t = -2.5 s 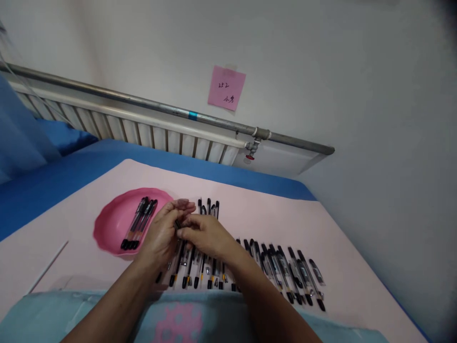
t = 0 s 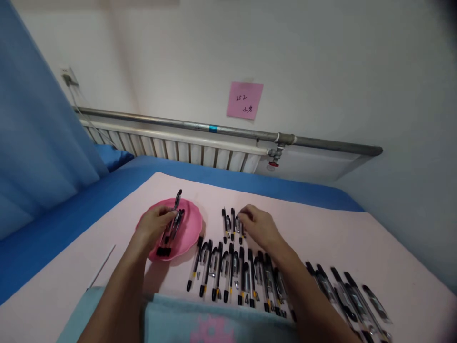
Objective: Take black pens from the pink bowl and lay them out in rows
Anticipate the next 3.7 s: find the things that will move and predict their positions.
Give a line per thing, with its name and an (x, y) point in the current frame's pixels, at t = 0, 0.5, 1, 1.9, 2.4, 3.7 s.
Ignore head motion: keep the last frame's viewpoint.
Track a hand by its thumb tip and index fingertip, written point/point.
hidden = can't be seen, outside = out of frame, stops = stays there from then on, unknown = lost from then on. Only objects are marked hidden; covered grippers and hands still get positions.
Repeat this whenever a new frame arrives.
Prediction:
black pen with clear barrel: (174, 212) (201, 219) (202, 226) (197, 230) (199, 226) (207, 221)
black and clear pen cap: (178, 198) (193, 201) (160, 211) (173, 221) (172, 221) (171, 217)
left hand: (179, 211)/(177, 214) (193, 201)/(199, 200) (169, 198)/(164, 198) (184, 201)/(188, 200) (183, 199)/(187, 199) (179, 201)/(178, 200)
right hand: (241, 215)/(238, 218) (205, 238)/(205, 244) (207, 241)/(208, 247) (204, 235)/(199, 244) (203, 234)/(204, 240) (213, 225)/(215, 228)

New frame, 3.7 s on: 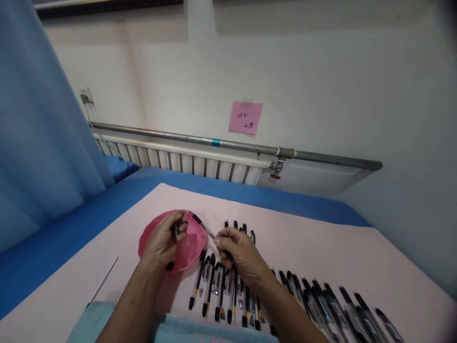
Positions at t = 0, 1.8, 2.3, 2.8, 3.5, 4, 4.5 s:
black pen with clear barrel: (211, 234) (252, 242) stops
black and clear pen cap: (176, 230) (186, 235) (204, 249) (206, 251) (210, 255) (213, 257) (213, 257)
thin black ink refill: hidden (204, 235) (220, 242) (260, 238) hidden hidden (252, 247)
left hand: (183, 213)/(183, 212) (191, 219)/(191, 220) (214, 230)/(215, 231) (219, 235)/(216, 234) (229, 241)/(224, 244) (224, 233)/(226, 240) (221, 241)/(222, 234)
right hand: (216, 239)/(219, 242) (256, 244)/(253, 244) (226, 252)/(222, 256) (261, 243)/(258, 242) (231, 240)/(226, 241) (238, 235)/(235, 235) (263, 256)/(260, 257)

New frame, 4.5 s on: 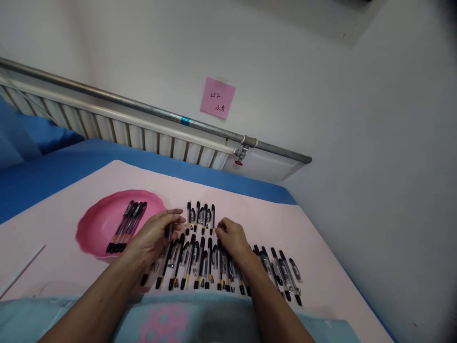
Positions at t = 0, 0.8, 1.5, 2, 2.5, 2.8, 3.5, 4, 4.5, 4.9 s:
black and clear pen cap: (169, 232) (199, 222) (215, 216) stops
black pen with clear barrel: (121, 226) (121, 226) (121, 226) (123, 214) (188, 219) (178, 227) (179, 227) (177, 222) stops
black and clear pen cap: (129, 208) (129, 208) (129, 208) (129, 203) (184, 198) (170, 207) hidden hidden (145, 222) (146, 220)
left hand: (180, 217)/(182, 211) (194, 217)/(194, 210) (129, 206)/(125, 205) (126, 210)/(124, 208) (185, 213)/(181, 205) (168, 198)/(172, 196) (170, 204)/(174, 205) (164, 199)/(168, 200) stops
right hand: (219, 229)/(216, 230) (194, 228)/(193, 224) (218, 213)/(218, 218) (220, 213)/(219, 216) (182, 235)/(177, 242) (180, 246)/(177, 255) (182, 242)/(180, 253) (182, 238)/(183, 240) (185, 231)/(188, 229) (187, 226)/(184, 228)

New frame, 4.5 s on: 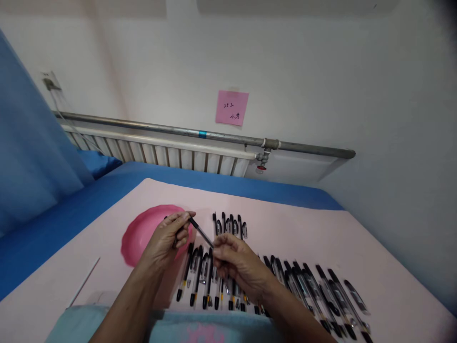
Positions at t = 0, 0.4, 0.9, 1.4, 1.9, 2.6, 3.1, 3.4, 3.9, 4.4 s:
black pen with clear barrel: (206, 238) (203, 240) (205, 236) (211, 229) (233, 225) (250, 233) stops
black and clear pen cap: (176, 240) (176, 238) (173, 235) (170, 233) (147, 225) (176, 236) (183, 241) (189, 246) (199, 253) (198, 252)
thin black ink refill: hidden hidden hidden (199, 220) (169, 216) (198, 234) (205, 242) (220, 245) (260, 230) (253, 233)
left hand: (190, 214)/(194, 214) (192, 214)/(195, 214) (185, 212)/(187, 213) (180, 212)/(182, 209) (158, 205)/(155, 206) (186, 216)/(186, 216) (196, 219)/(196, 223) (214, 230)/(211, 233) (209, 238)/(212, 228) (209, 234)/(212, 227)
right hand: (213, 249)/(216, 245) (215, 243)/(212, 245) (215, 247)/(217, 251) (225, 235)/(230, 238) (240, 232)/(240, 234) (253, 236)/(250, 235) (253, 230)/(250, 232) (225, 249)/(219, 248) (260, 229)/(255, 227) (255, 224)/(249, 225)

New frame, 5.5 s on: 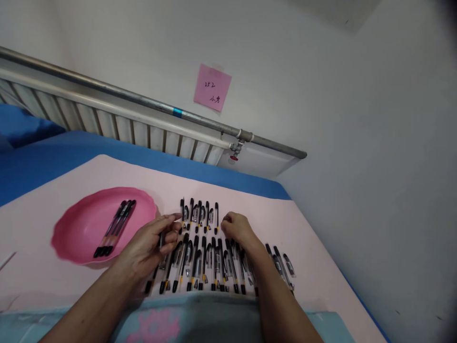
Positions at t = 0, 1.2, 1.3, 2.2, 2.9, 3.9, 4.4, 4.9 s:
black and clear pen cap: (161, 241) (162, 239) (162, 239) (167, 237) (200, 219) (217, 217) stops
black pen with clear barrel: (111, 228) (111, 228) (111, 228) (111, 228) (111, 228) (111, 228) (143, 225) (180, 222)
black and clear pen cap: (122, 207) (122, 207) (122, 207) (122, 207) (122, 207) (122, 207) (153, 202) (185, 198)
left hand: (176, 218)/(181, 215) (176, 218)/(181, 218) (176, 218)/(181, 218) (175, 215)/(182, 213) (171, 208)/(178, 205) (108, 196)/(106, 196) unknown
right hand: (227, 222)/(223, 224) (221, 221)/(216, 221) (221, 220)/(216, 221) (216, 216)/(210, 217) (201, 220)/(200, 217) (225, 207)/(225, 213) (217, 208)/(216, 213) (173, 235)/(169, 238)

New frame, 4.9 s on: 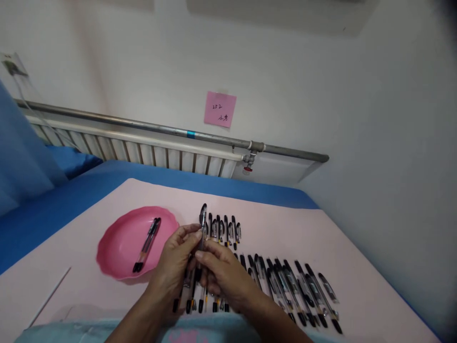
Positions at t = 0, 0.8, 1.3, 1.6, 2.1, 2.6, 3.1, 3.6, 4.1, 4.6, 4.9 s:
black pen with clear barrel: (201, 239) (183, 254) (188, 250) (188, 249) (187, 250) (186, 246) (190, 249) (191, 246) (192, 251) (195, 242) (196, 244)
black and clear pen cap: (204, 214) (149, 217) (158, 248) (158, 246) (159, 244) (160, 241) (162, 239) (163, 239) (164, 239) (145, 234) (167, 244)
left hand: (201, 231)/(198, 225) (146, 210)/(146, 207) (177, 219)/(182, 218) (177, 217)/(181, 218) (177, 217)/(177, 223) (175, 217)/(176, 220) (177, 217)/(178, 221) (176, 216)/(179, 218) (178, 217)/(180, 220) (160, 214)/(160, 212) (184, 221)/(187, 218)
right hand: (195, 252)/(192, 254) (192, 272)/(198, 278) (195, 262)/(191, 276) (191, 267)/(198, 272) (190, 268)/(198, 270) (196, 255)/(197, 253) (198, 247)/(190, 262) (199, 246)/(193, 255) (198, 249)/(194, 260) (200, 248)/(204, 255) (200, 249)/(202, 255)

